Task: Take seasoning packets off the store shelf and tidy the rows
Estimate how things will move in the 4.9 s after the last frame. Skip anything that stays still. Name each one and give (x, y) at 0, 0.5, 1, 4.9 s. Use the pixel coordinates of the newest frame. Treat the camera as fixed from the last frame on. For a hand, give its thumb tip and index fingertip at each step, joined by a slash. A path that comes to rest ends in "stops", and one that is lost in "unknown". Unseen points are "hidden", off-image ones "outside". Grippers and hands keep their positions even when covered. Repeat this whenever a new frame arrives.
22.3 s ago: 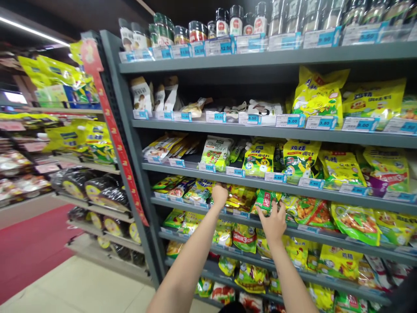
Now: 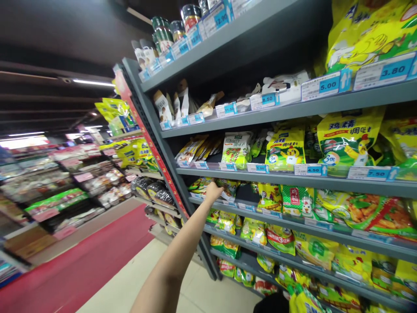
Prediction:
left hand: (224, 186)/(217, 180) (244, 254)/(236, 235) outside/(247, 284) (250, 181)/(252, 184)

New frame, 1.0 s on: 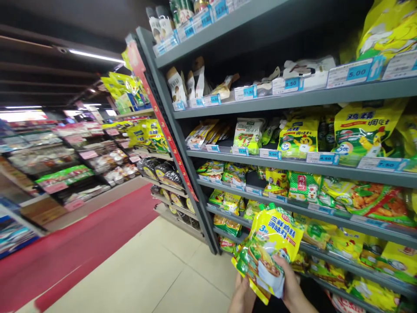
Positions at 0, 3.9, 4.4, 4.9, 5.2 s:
left hand: (243, 274)/(253, 253) (258, 168)/(258, 171) (263, 169)/(261, 168) (259, 165)/(258, 163) (256, 172)/(256, 169)

